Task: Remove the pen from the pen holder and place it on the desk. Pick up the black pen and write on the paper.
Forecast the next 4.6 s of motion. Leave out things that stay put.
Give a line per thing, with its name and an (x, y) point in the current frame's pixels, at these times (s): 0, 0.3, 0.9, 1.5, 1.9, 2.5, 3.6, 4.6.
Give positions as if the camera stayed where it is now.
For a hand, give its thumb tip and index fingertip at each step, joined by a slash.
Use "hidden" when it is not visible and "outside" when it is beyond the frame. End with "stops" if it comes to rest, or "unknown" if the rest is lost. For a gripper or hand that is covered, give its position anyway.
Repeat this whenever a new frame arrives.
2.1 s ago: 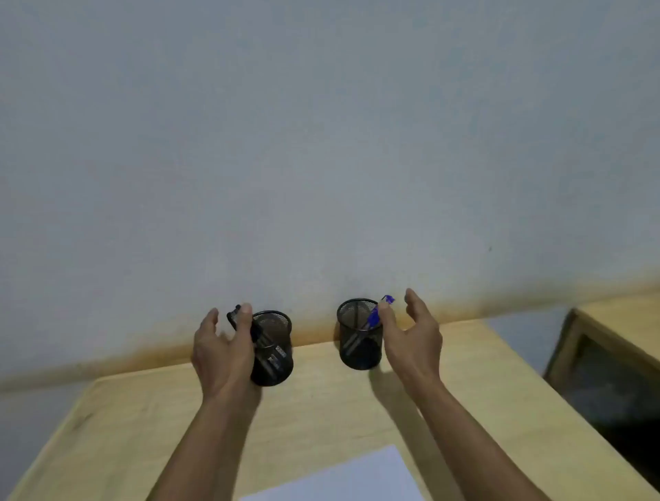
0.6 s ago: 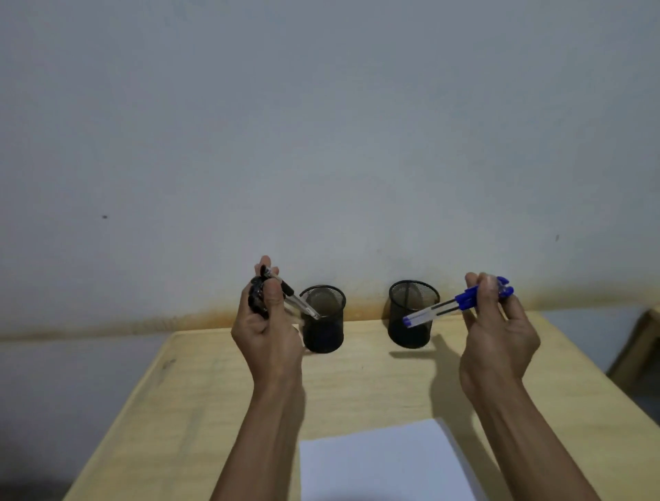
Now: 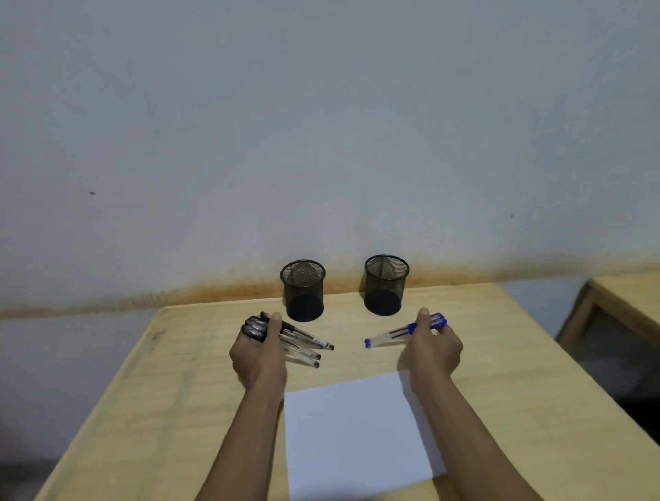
black pen: hidden (294, 364) (294, 364) (268, 366) (283, 376) (377, 358) (379, 369) (320, 382)
left hand: (275, 312)/(273, 325) (281, 323)/(233, 346) (268, 394)/(245, 363) (260, 411)/(242, 399) (255, 390)/(255, 363) (337, 380)/(335, 374) (271, 372)/(267, 371) (290, 432)/(280, 406)
right hand: (429, 309)/(419, 328) (427, 314)/(438, 338) (343, 378)/(339, 372) (289, 359)/(294, 358) (295, 369)/(298, 366) (363, 344)/(359, 353) (360, 362)/(372, 362) (303, 403)/(305, 394)

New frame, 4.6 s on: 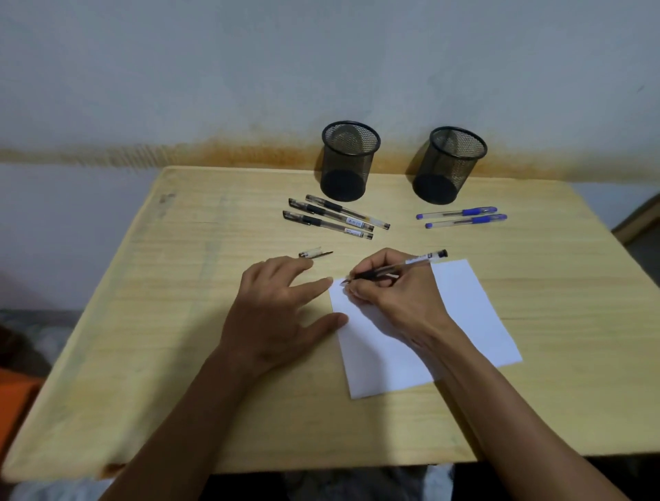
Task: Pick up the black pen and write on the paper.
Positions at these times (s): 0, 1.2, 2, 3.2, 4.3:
black pen: (395, 268) (384, 267) (389, 267) (422, 253) (500, 262)
clear pen cap with black clip: (315, 253) (315, 253) (315, 253) (315, 253) (378, 255)
left hand: (341, 315)/(324, 287) (339, 317)/(324, 284) (339, 316)/(324, 284) (342, 317)/(325, 285) (360, 257)/(370, 252)
right hand: (354, 287)/(358, 278) (342, 278)/(356, 281) (346, 280)/(360, 279) (370, 254)/(386, 254) (451, 247)/(451, 254)

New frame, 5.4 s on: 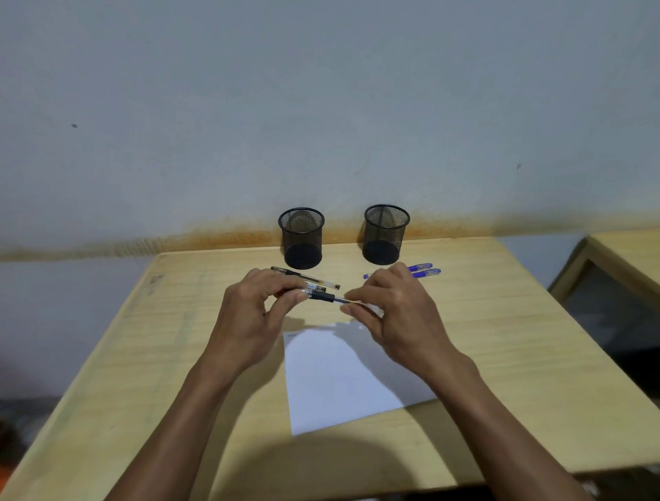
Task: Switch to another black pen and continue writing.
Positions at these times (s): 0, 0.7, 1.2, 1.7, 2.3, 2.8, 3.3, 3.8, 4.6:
black pen: (338, 300) (359, 285) stops
black pen: (287, 290) (287, 290) (274, 287) (307, 310) (455, 252) (398, 308) (381, 310) (348, 310) (343, 321)
clear pen cap with black clip: hidden hidden hidden hidden (240, 328) (260, 309) (268, 305) stops
left hand: (303, 291)/(308, 282) (265, 328)/(250, 320) (264, 327)/(250, 320) (266, 317)/(266, 301) (247, 333)/(249, 324) (270, 310)/(262, 309) (273, 303)/(265, 298) (296, 362)/(291, 338) (298, 364)/(290, 340)
right hand: (346, 305)/(348, 295) (364, 284)/(373, 293) (300, 289)/(303, 288) (314, 304)/(316, 308) (441, 246)/(436, 257) (383, 302)/(375, 310) (352, 319)/(361, 315) (314, 329)/(316, 318) (309, 333)/(324, 333)

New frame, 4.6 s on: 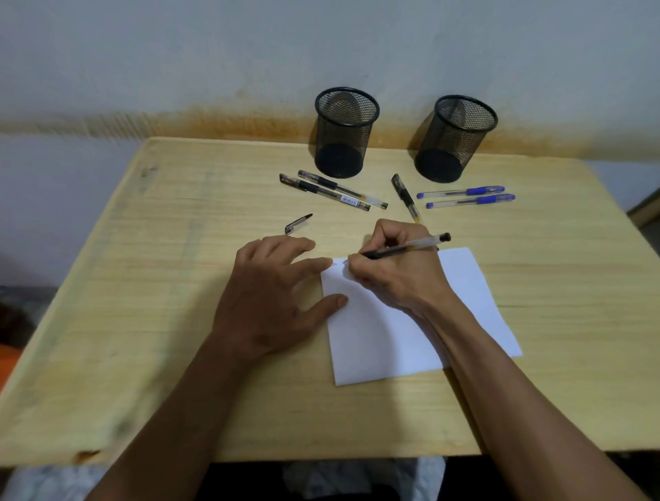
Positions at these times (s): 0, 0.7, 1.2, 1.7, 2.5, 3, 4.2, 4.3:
black pen: (396, 249) (400, 246) (402, 247) (405, 246) (480, 222) (544, 287) (491, 254) (489, 254)
left hand: (340, 297)/(326, 266) (340, 296)/(328, 266) (341, 295)/(327, 265) (342, 296)/(328, 265) (344, 298)/(330, 263) (307, 226)/(299, 217) (385, 252)/(392, 242) (382, 250)/(388, 243)
right hand: (352, 261)/(370, 262) (352, 262)/(369, 262) (355, 262)/(375, 262) (359, 263)/(378, 262) (410, 216)/(428, 216) (479, 278)/(491, 273) (432, 248)/(439, 252) (429, 256)/(435, 245)

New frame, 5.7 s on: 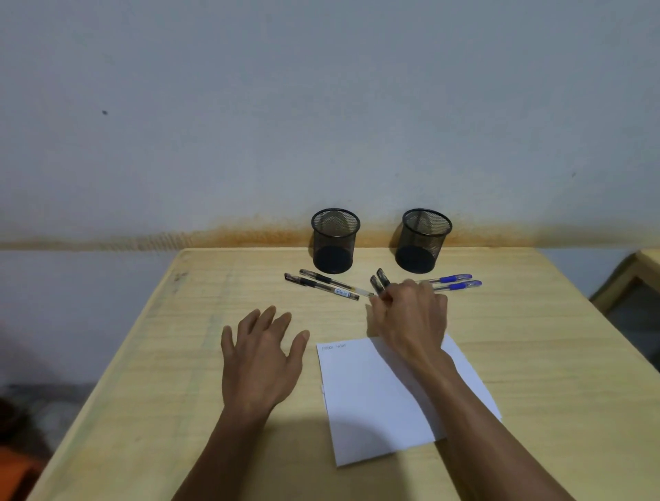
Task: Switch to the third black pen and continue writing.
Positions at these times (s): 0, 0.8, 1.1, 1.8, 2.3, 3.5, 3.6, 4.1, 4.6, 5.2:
black pen: (322, 287) (335, 291) (379, 346) (540, 311) (449, 332) (399, 331) (400, 331) (396, 332) (401, 329) (403, 329)
clear pen cap with black clip: hidden hidden hidden (287, 350) (298, 314) stops
left hand: (302, 330)/(288, 313) (302, 330)/(286, 316) (314, 333)/(310, 303) (297, 358)/(301, 359) (301, 318)/(297, 316) (341, 375)/(331, 347) stops
right hand: (378, 290)/(384, 295) (355, 300)/(356, 304) (399, 346)/(401, 354) (520, 291)/(505, 302) (430, 320)/(419, 332) (360, 346)/(368, 345) (362, 348)/(372, 346) (358, 350)/(371, 347) (362, 346)/(372, 344) (363, 344)/(375, 345)

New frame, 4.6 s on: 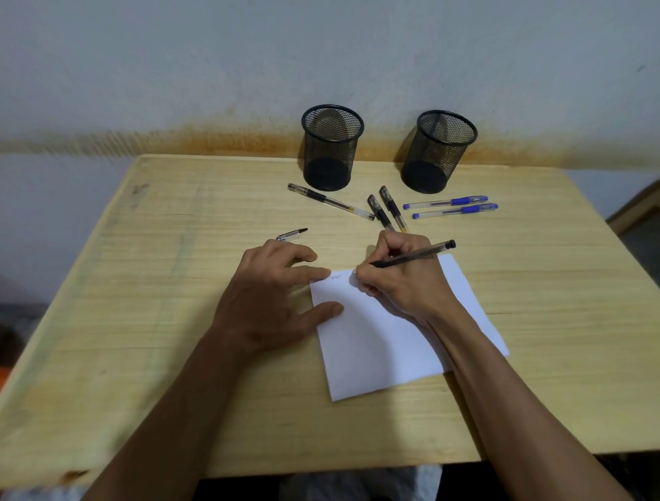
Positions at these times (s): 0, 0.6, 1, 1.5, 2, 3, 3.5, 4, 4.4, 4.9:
black pen: (407, 256) (410, 256) (412, 256) (410, 259) (461, 205) (463, 244) (458, 240) (561, 283) outside outside
clear pen cap with black clip: (291, 233) (291, 233) (291, 233) (291, 233) (293, 235) (380, 252) hidden hidden hidden hidden
left hand: (339, 307)/(325, 275) (338, 307)/(325, 275) (338, 306)/(324, 273) (341, 307)/(330, 271) (285, 242)/(278, 219) (355, 254)/(376, 251) (380, 247)/(388, 241) (559, 282)/(555, 243) outside outside
right hand: (361, 274)/(373, 272) (362, 272)/(376, 273) (365, 268)/(378, 272) (368, 267)/(377, 264) (415, 203)/(423, 193) (447, 234)/(441, 245) (458, 232)/(471, 211) (552, 286)/(557, 281) outside outside

